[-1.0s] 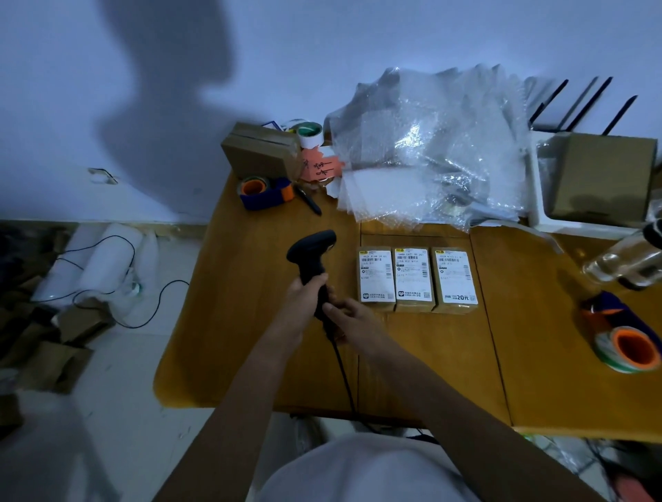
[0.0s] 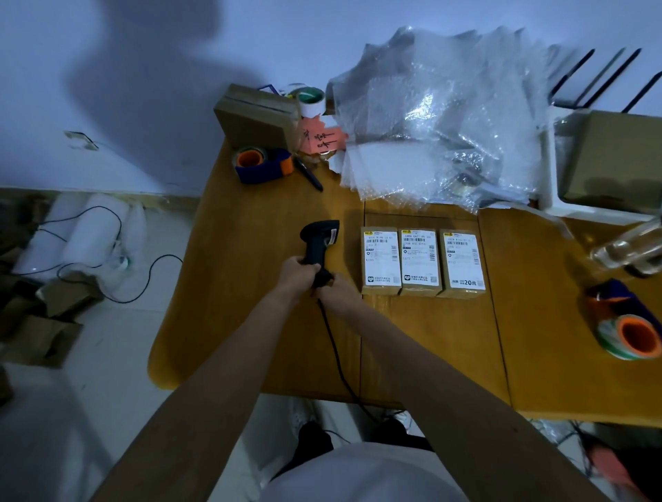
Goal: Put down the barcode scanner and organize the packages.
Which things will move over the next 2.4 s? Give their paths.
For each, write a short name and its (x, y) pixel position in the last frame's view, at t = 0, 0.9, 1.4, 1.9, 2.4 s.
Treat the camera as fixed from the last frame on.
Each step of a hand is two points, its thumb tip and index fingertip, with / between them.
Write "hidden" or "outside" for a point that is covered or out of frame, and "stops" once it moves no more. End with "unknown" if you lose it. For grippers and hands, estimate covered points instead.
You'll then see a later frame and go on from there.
black corded barcode scanner: (317, 248) (322, 255) (323, 251) (331, 252) (331, 252)
left hand: (317, 266)/(309, 263) (325, 277)/(314, 273) (326, 273)/(318, 266) (361, 263)/(354, 257) (384, 269)/(378, 253)
right hand: (314, 291)/(311, 292) (321, 301)/(313, 298) (335, 294)/(328, 292) (371, 261)/(380, 250) (472, 274)/(487, 270)

